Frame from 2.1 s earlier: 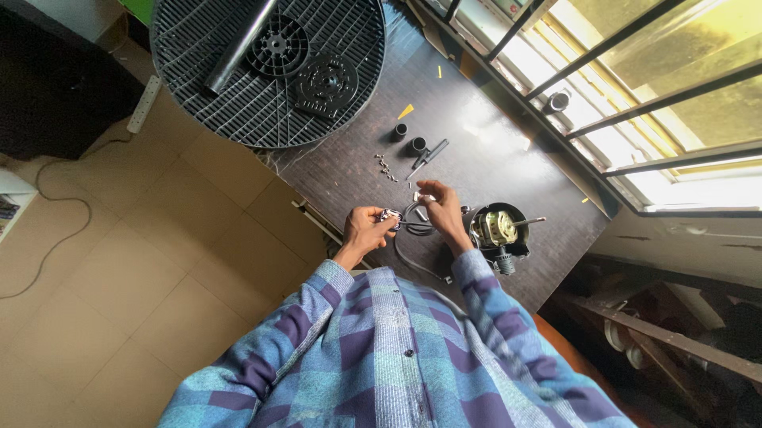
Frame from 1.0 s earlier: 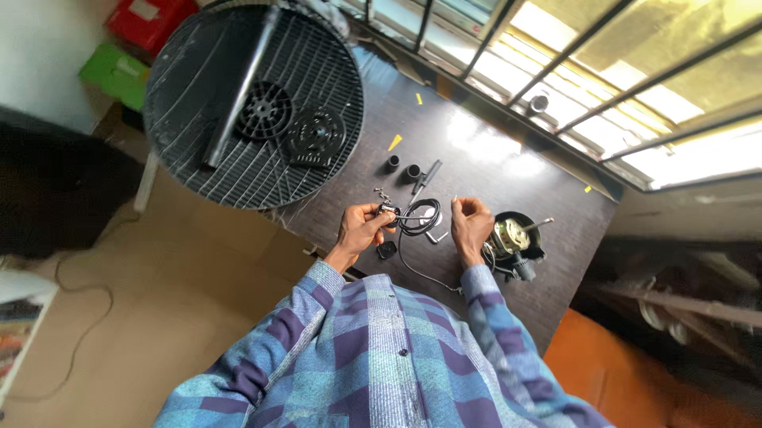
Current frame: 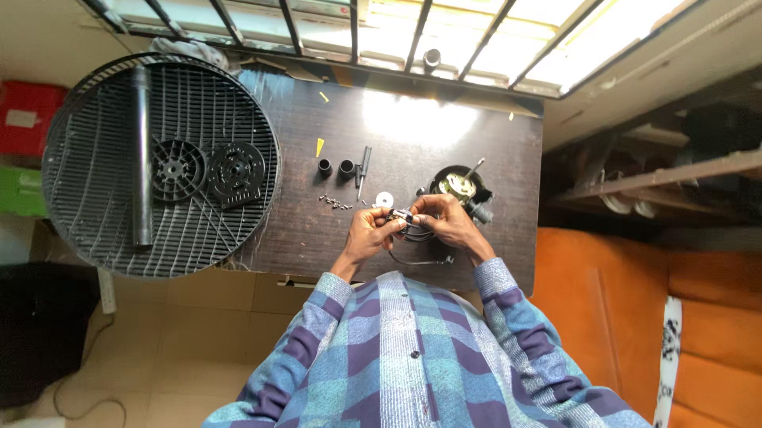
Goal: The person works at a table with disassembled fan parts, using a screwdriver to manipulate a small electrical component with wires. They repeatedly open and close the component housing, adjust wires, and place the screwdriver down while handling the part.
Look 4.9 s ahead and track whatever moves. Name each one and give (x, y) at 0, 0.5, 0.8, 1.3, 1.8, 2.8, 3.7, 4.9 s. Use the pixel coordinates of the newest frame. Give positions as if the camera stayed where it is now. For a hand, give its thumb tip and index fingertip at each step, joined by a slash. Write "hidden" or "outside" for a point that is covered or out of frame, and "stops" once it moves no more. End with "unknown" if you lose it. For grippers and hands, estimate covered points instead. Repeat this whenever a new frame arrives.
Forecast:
open black plug with coiled power cord: (400, 216) (365, 216) (339, 240) (331, 247) (323, 245) (355, 214) (352, 213) (347, 205)
small white plug insert: hidden hidden hidden hidden hidden (382, 199) (360, 211) (358, 211)
left hand: (402, 223)/(404, 220) (365, 224)/(365, 219) (344, 241)/(344, 239) (336, 249)/(336, 248) (326, 245)/(326, 243) (360, 218)/(360, 216) (356, 218)/(357, 212) (354, 212)/(340, 194)
right hand: (414, 220)/(414, 217) (377, 214)/(378, 218) (366, 186)/(367, 186) (367, 187)/(370, 185) (352, 207)/(351, 207) (387, 193)/(381, 190) (363, 215)/(364, 209) (363, 216)/(362, 204)

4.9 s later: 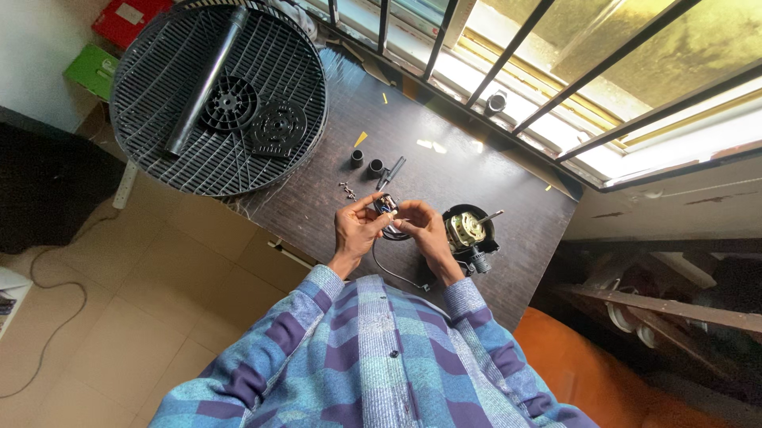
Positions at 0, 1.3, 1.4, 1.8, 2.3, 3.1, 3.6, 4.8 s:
open black plug with coiled power cord: (386, 206) (386, 206) (388, 207) (391, 207) (389, 213) (372, 217) (358, 229) (405, 201)
small white plug insert: (394, 215) (396, 214) (396, 214) (399, 212) (394, 219) (405, 200) hidden (431, 193)
left hand: (390, 215)/(384, 193) (391, 215)/(387, 196) (392, 216)/(390, 199) (387, 214)/(390, 199) (390, 219)/(391, 209) (376, 220)/(375, 219) (362, 232)/(362, 229) (407, 208)/(409, 202)
right hand: (397, 223)/(400, 211) (398, 213)/(393, 219) (400, 212)/(392, 220) (403, 211)/(397, 217) (398, 219)/(394, 224) (406, 201)/(407, 195) (387, 203)/(383, 204) (431, 191)/(424, 194)

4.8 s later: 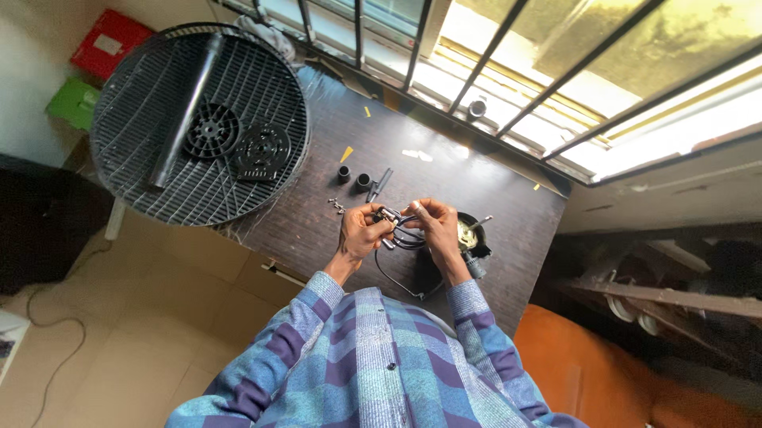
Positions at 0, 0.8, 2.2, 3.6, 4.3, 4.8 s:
open black plug with coiled power cord: (388, 216) (392, 221) (388, 223) (427, 233) (398, 226) (373, 226)
small blue and clear screwdriver: hidden hidden hidden hidden (522, 240) (419, 223)
small white plug insert: (414, 206) (405, 223) (401, 224) hidden hidden hidden
left hand: (391, 223)/(392, 218) (394, 227)/(396, 223) (390, 227)/(392, 226) (430, 239)/(430, 239) (398, 229)/(399, 233) (364, 228)/(376, 227)
right hand: (414, 204)/(408, 208) (404, 222)/(398, 227) (407, 218)/(397, 228) (480, 273)/(488, 269) (514, 253)/(518, 244) (426, 228)/(422, 220)

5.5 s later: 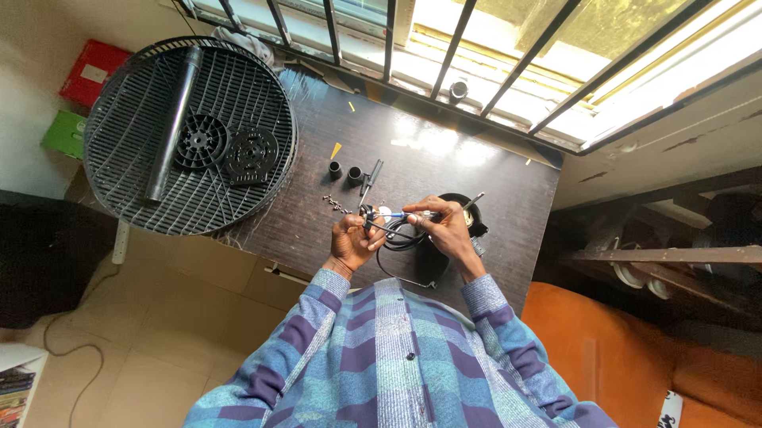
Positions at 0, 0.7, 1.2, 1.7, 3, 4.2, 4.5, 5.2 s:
right hand: (407, 221)/(405, 210) (408, 220)/(406, 211) (408, 221)/(407, 212) (413, 214)/(413, 215) (421, 207)/(416, 214) (423, 210)/(420, 213) (425, 205)/(417, 214) (416, 205)/(418, 221)

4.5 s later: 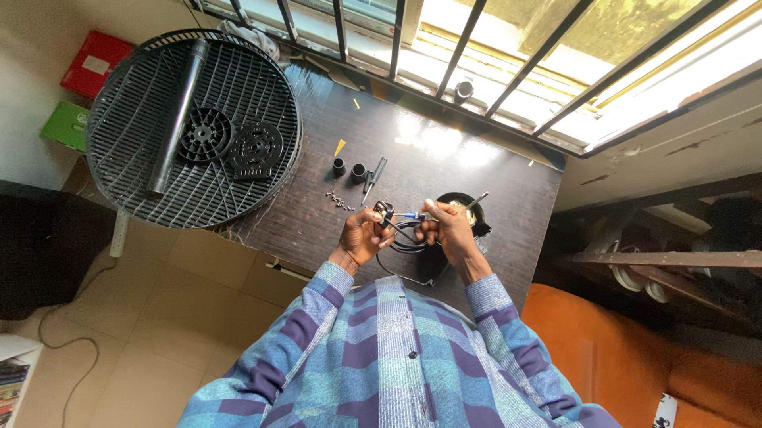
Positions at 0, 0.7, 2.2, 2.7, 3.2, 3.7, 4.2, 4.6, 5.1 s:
open black plug with coiled power cord: (383, 210) (379, 211) (358, 211) (315, 218) (294, 227) (311, 218) (330, 203) (351, 202) (362, 209)
small blue and clear screwdriver: (413, 215) (408, 215) (430, 208) (392, 191) (365, 203) (372, 200) (381, 195) (388, 202) (399, 206)
left hand: (377, 214)/(378, 222) (372, 213)/(377, 221) (361, 214)/(365, 215) (316, 220)/(322, 220) (297, 228)/(302, 229) (310, 220)/(315, 215) (323, 207)/(332, 209) (347, 207)/(356, 207) (358, 211)/(366, 208)
right hand: (429, 204)/(421, 212) (420, 204)/(421, 220) (435, 182)/(428, 193) (386, 196)/(386, 195) (367, 204)/(363, 198) (368, 205)/(375, 204) (363, 200)/(362, 202) (365, 204)/(363, 208) (376, 210)/(376, 217)

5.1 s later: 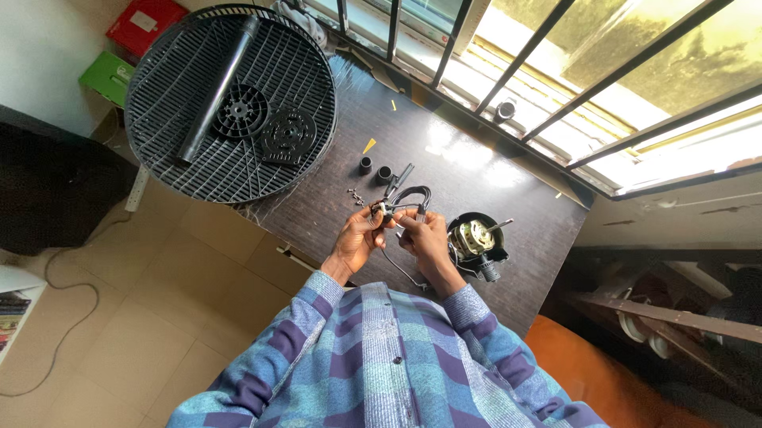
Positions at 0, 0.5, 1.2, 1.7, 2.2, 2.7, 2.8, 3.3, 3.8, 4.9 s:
open black plug with coiled power cord: (383, 210) (385, 215) (389, 224) (390, 232) (391, 229) stops
left hand: (379, 212)/(387, 210) (381, 216)/(387, 216) (386, 220)/(394, 215) (387, 224)/(398, 231) (389, 224)/(400, 233) (387, 221)/(397, 224) stops
right hand: (398, 214)/(396, 220) (401, 220)/(398, 224) (403, 226)/(401, 231) (403, 231)/(403, 238) (405, 230)/(404, 238) (408, 228)/(405, 236) stops

